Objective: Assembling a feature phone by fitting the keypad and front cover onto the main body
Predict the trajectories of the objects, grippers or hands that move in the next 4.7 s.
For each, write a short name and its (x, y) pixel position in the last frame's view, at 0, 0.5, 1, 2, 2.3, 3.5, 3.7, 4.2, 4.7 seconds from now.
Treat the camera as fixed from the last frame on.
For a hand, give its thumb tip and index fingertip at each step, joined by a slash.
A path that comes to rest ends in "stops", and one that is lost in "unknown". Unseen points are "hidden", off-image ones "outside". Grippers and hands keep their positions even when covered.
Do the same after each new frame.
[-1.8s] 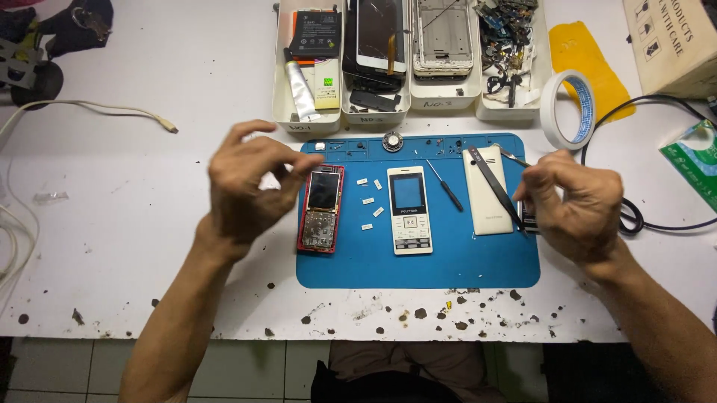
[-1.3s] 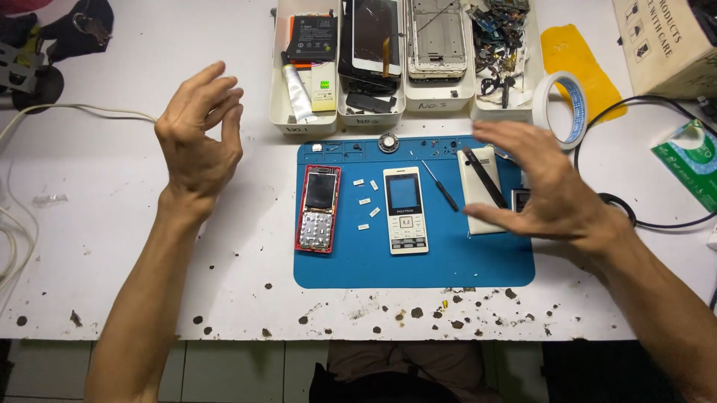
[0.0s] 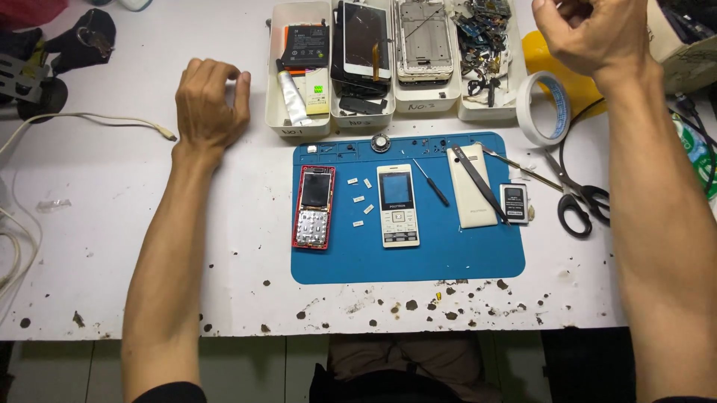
left hand: (244, 73)/(237, 77) (231, 67)/(211, 51) (352, 211)/(374, 206) (355, 233)/(388, 233) (356, 228)/(386, 234) (365, 237)/(390, 225) (369, 234)/(392, 224) (374, 233)/(395, 222) (361, 211)/(372, 203)

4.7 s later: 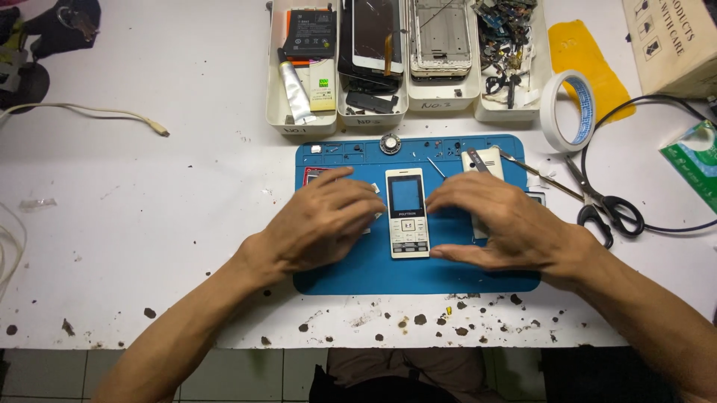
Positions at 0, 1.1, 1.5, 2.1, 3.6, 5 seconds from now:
white phone front cover with keypad: (408, 213) (418, 201) (406, 191) (411, 194) (418, 200) (413, 203)
left hand: (370, 221)/(381, 213) (407, 220)/(394, 166) (398, 226)/(397, 188) (399, 226)/(398, 187) (400, 231)/(400, 200) (400, 229)/(403, 196)
right hand: (435, 259)/(427, 212) (426, 261)/(463, 142) (432, 254)/(451, 133) (424, 228)/(418, 210) (412, 231)/(411, 219) (425, 236)/(412, 218)

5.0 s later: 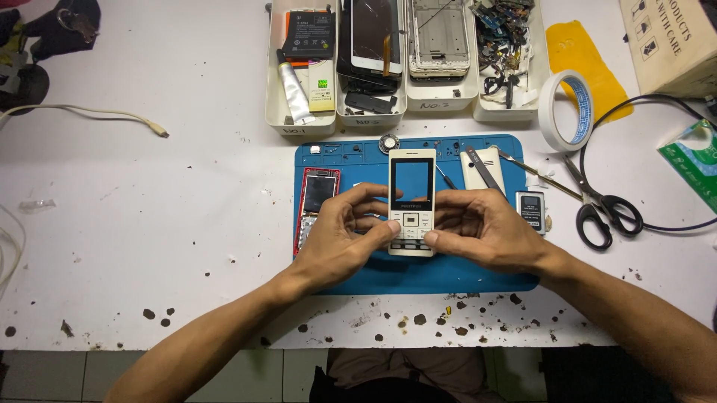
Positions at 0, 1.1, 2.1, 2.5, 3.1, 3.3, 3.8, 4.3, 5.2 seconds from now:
left hand: (399, 229)/(402, 195) (396, 222)/(400, 198) (398, 230)/(398, 209) (393, 226)/(399, 202) (394, 231)/(397, 209) (391, 225)/(401, 202) (394, 224)/(398, 210) (393, 226)/(400, 213) (376, 203)/(380, 176)
right hand: (424, 236)/(411, 217) (422, 230)/(417, 218) (415, 234)/(414, 216) (423, 228)/(414, 214) (424, 233)/(414, 220) (432, 229)/(412, 201) (423, 272)/(438, 147) (425, 265)/(436, 149) (428, 270)/(432, 157)

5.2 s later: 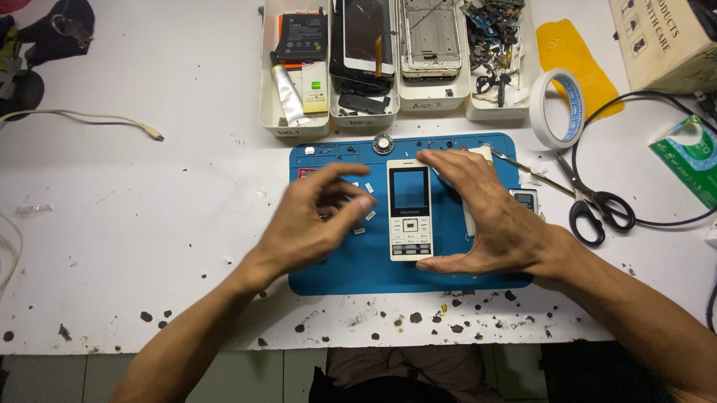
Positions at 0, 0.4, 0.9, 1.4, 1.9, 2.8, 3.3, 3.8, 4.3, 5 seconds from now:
left hand: (368, 203)/(373, 177) (304, 134)/(294, 163) (299, 147)/(297, 146) (360, 239)/(382, 221) (369, 265)/(401, 241) (363, 270)/(392, 239) (363, 268)/(398, 243) (367, 255)/(377, 243) (342, 192)/(339, 188) (332, 180)/(326, 177)
right hand: (422, 269)/(423, 157) (426, 270)/(418, 159) (427, 278)/(412, 164) (428, 273)/(411, 207) (435, 278)/(412, 242) (436, 277)/(417, 243) (435, 282)/(413, 248) (437, 263)/(428, 241) (441, 212)/(434, 203) (490, 157)/(499, 141)

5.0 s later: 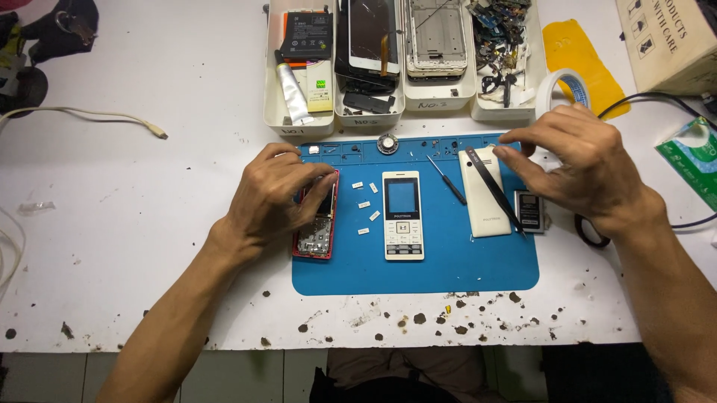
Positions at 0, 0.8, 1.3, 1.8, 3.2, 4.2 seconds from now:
left hand: (339, 178)/(332, 175) (332, 173)/(327, 163) (344, 187)/(343, 181) (381, 248)/(391, 222) (384, 259)/(394, 244) (384, 253)/(396, 237)
right hand: (498, 157)/(507, 141) (507, 161)/(512, 146) (503, 165)/(505, 146) (440, 259)/(428, 218) (429, 285)/(419, 245) (423, 285)/(410, 240)

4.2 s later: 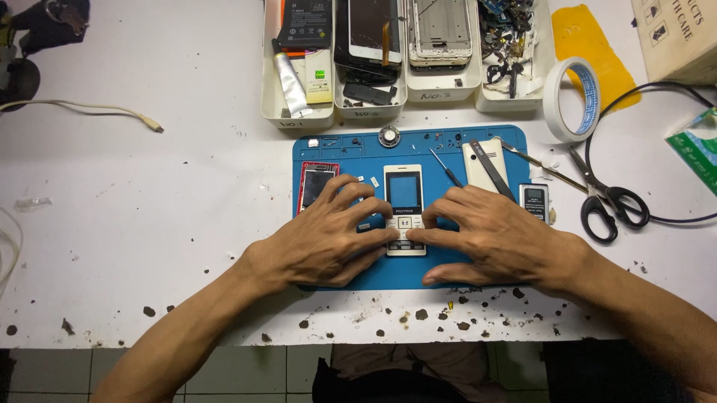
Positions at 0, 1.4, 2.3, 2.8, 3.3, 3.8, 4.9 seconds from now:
small white keypad key: (363, 226) (363, 226) (363, 226) (363, 226) (363, 226) (363, 226) (395, 224)
left hand: (385, 249)/(397, 232) (339, 173)/(337, 170) (353, 201)/(368, 192) (343, 179)/(368, 167) (354, 180)/(357, 174) (345, 171)/(360, 164) (364, 220)/(360, 225)
right hand: (424, 281)/(410, 236) (486, 149)/(492, 143) (486, 149)/(491, 143) (488, 147)/(493, 142) (486, 149)/(490, 142) (483, 150)/(488, 143) (467, 178)/(468, 170)

